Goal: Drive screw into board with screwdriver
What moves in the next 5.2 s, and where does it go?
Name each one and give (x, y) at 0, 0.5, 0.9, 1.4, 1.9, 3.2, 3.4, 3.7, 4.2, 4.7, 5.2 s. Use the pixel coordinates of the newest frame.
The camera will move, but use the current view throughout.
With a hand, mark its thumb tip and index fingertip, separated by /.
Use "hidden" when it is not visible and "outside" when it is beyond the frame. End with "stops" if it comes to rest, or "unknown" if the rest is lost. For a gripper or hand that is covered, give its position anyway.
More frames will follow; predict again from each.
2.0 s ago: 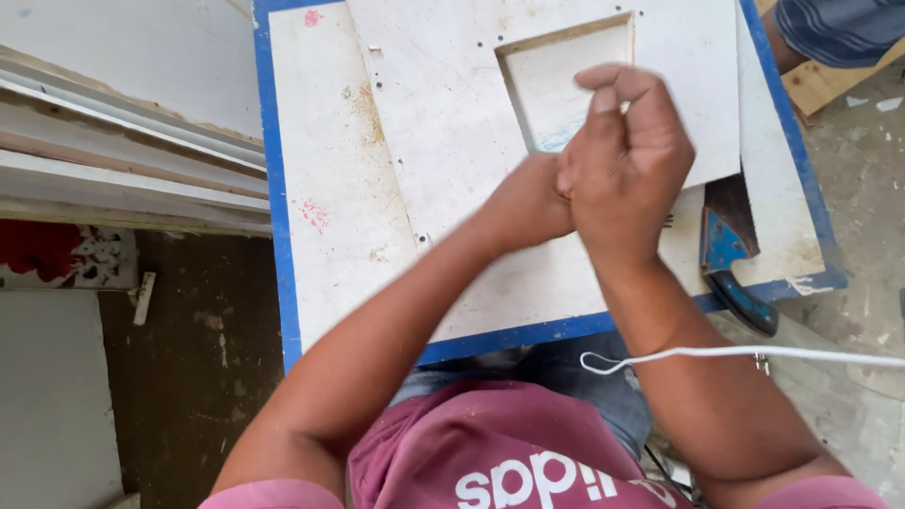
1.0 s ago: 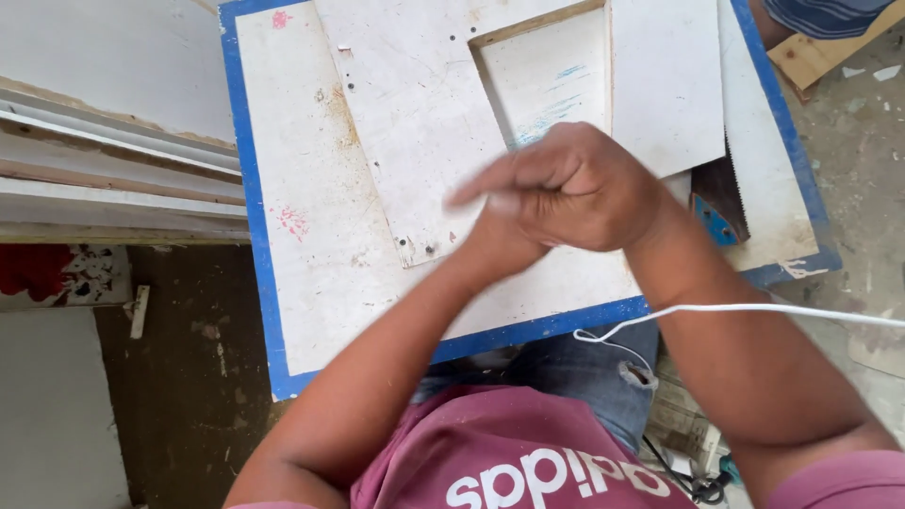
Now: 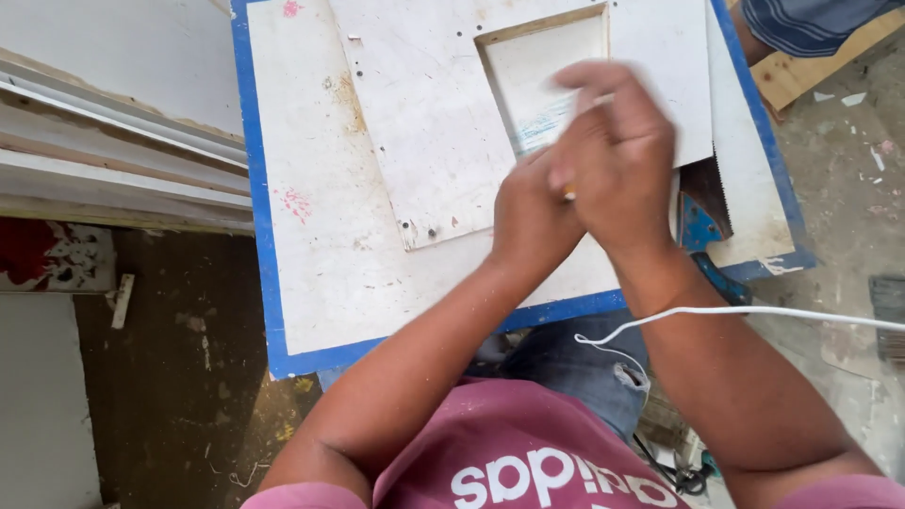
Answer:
orange and yellow screwdriver: (570, 194) (575, 205) (579, 215) (557, 184) (562, 198) (561, 182) stops
left hand: (576, 187)/(568, 180) (573, 223)/(555, 211) (605, 230)/(598, 204) (579, 200)/(571, 190) (468, 190)/(474, 159) (430, 245)/(431, 229) (424, 245)/(432, 227) (430, 247)/(433, 228) (416, 254)/(430, 228) stops
right hand: (572, 140)/(540, 110) (544, 137)/(529, 127) (532, 248)/(494, 228) (541, 122)/(517, 110) (596, 97)/(572, 96) (557, 132)/(545, 116) (554, 125)/(542, 114) (547, 125)/(535, 113) (573, 122)/(552, 110) (581, 120)/(561, 109) (571, 112)/(554, 106)

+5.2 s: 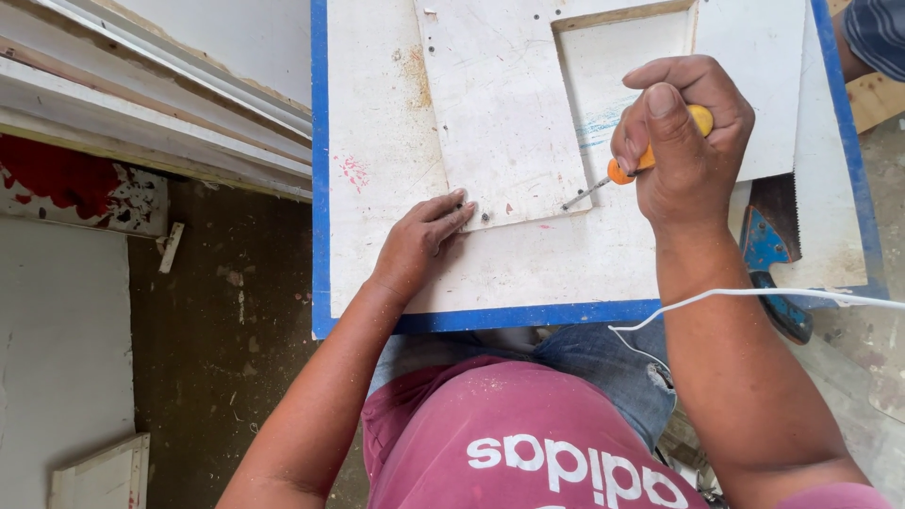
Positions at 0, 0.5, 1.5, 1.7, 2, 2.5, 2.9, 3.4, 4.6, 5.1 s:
orange and yellow screwdriver: (632, 164) (592, 172) (499, 169) (483, 180) (517, 161) (496, 133) (501, 147) (507, 164) hidden (522, 192)
left hand: (455, 228)/(474, 205) (464, 230)/(479, 208) (480, 242)/(481, 207) (474, 250)/(484, 211) (470, 250)/(483, 216) (522, 152)/(517, 154) (545, 163)/(528, 130) (545, 164)/(520, 164) (525, 180)/(500, 192) (531, 193)/(505, 196)
right hand: (657, 91)/(633, 87) (645, 97)/(605, 95) (523, 117)/(461, 98) (485, 162)/(439, 141) (456, 190)/(515, 152) (418, 179)/(489, 108) (426, 87)/(414, 89) (444, 58)/(422, 70) (467, 155)/(438, 142) (455, 234)/(412, 209)

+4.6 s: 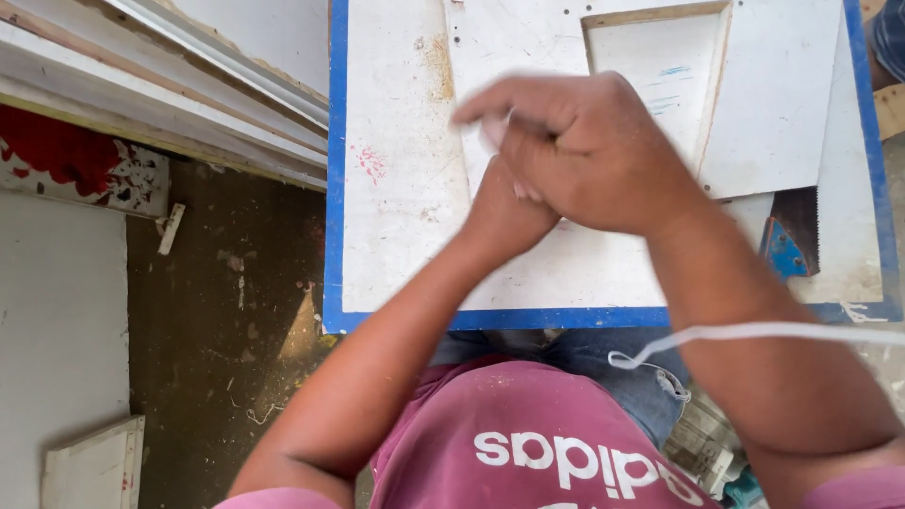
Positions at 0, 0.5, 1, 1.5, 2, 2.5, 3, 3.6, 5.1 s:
orange and yellow screwdriver: hidden (543, 184) (546, 168) (550, 151) (549, 172) (547, 166) (571, 153) (549, 168) hidden
left hand: (542, 171)/(515, 183) (547, 185)/(521, 188) (579, 208)/(555, 204) (520, 144)/(517, 143) (523, 159)/(511, 162) (531, 168)/(512, 174) (591, 197)/(587, 193) (569, 173)/(542, 183) (570, 171)/(555, 183)
right hand: (494, 141)/(464, 126) (479, 223)/(434, 194) (475, 173)/(431, 156) (492, 161)/(450, 147) (476, 200)/(437, 191) (482, 174)/(441, 164) (506, 155)/(467, 148) (528, 55)/(496, 61) (524, 78)/(493, 73)

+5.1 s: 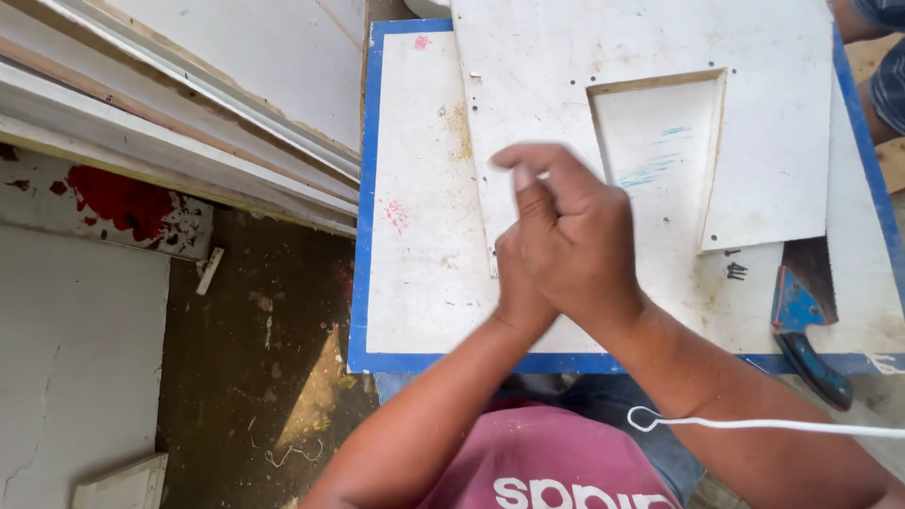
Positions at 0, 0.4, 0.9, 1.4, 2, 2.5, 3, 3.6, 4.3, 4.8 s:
left hand: (573, 235)/(560, 245) (554, 216)/(540, 228) (552, 239)/(543, 250) (559, 242)/(550, 242) (565, 247)/(554, 249) (549, 245)/(551, 267) (552, 244)/(541, 262) (552, 247)/(532, 264) (555, 248)/(531, 265) (565, 250)/(545, 265)
right hand: (523, 170)/(497, 163) (526, 142)/(494, 141) (537, 166)/(505, 162) (534, 186)/(509, 176) (507, 243)/(481, 229) (501, 228)/(476, 211) (504, 217)/(482, 204) (490, 252)/(456, 245) (513, 200)/(485, 197) (507, 244)/(472, 229)

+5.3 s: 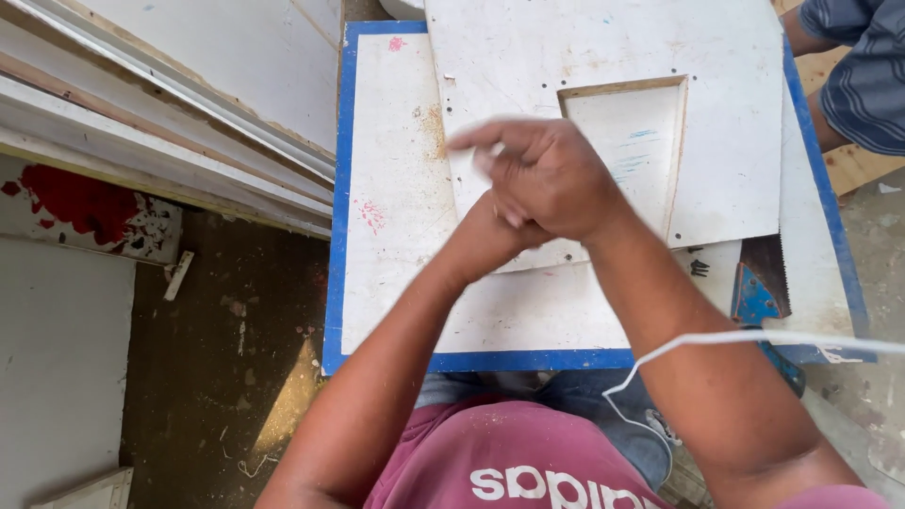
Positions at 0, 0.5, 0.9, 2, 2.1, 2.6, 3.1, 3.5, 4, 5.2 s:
orange and yellow screwdriver: hidden hidden (522, 265) (525, 242) (528, 239) (539, 226) (516, 214) hidden hidden (533, 242)
left hand: (548, 219)/(538, 220) (523, 230)/(513, 236) (522, 238)/(506, 244) (532, 233)/(515, 244) (532, 231)/(516, 240) (544, 243)/(551, 266) (543, 223)/(532, 235) (544, 234)/(528, 248) (549, 270)/(531, 267) (549, 253)/(548, 237)
right hand: (492, 162)/(457, 150) (481, 240)/(455, 238) (475, 310)/(449, 292) (474, 276)/(430, 248) (462, 250)/(421, 226) (490, 263)/(437, 245) (469, 228)/(429, 215) (532, 167)/(499, 150) (488, 229)/(454, 208) (495, 267)/(449, 259)

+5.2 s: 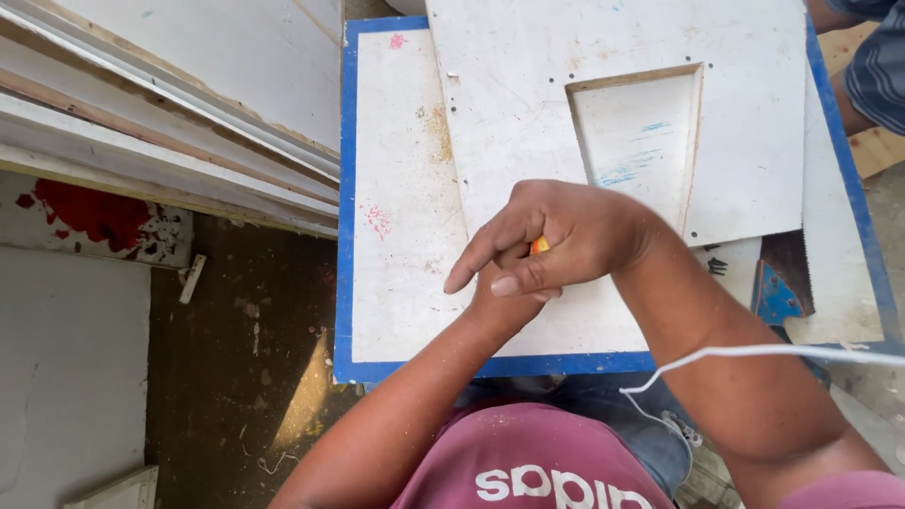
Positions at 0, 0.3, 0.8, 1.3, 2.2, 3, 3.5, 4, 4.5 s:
orange and yellow screwdriver: (539, 246) (535, 237) (529, 224) (524, 211) hidden hidden (512, 251) (543, 281) hidden
left hand: (557, 254)/(556, 237) (562, 245)/(532, 241) (553, 235)/(525, 246) (474, 245)/(456, 251) (548, 231)/(524, 234) (563, 283)/(555, 269) (560, 254)/(549, 255) (571, 269)/(580, 251) (556, 260)/(550, 281)
right hand: (499, 279)/(450, 272) (522, 162)/(495, 154) (480, 190)/(450, 172) (472, 238)/(428, 232) (496, 174)/(466, 164) (525, 184)/(495, 173) (455, 283)/(408, 280) (490, 307)/(455, 296) (486, 201)/(457, 203)

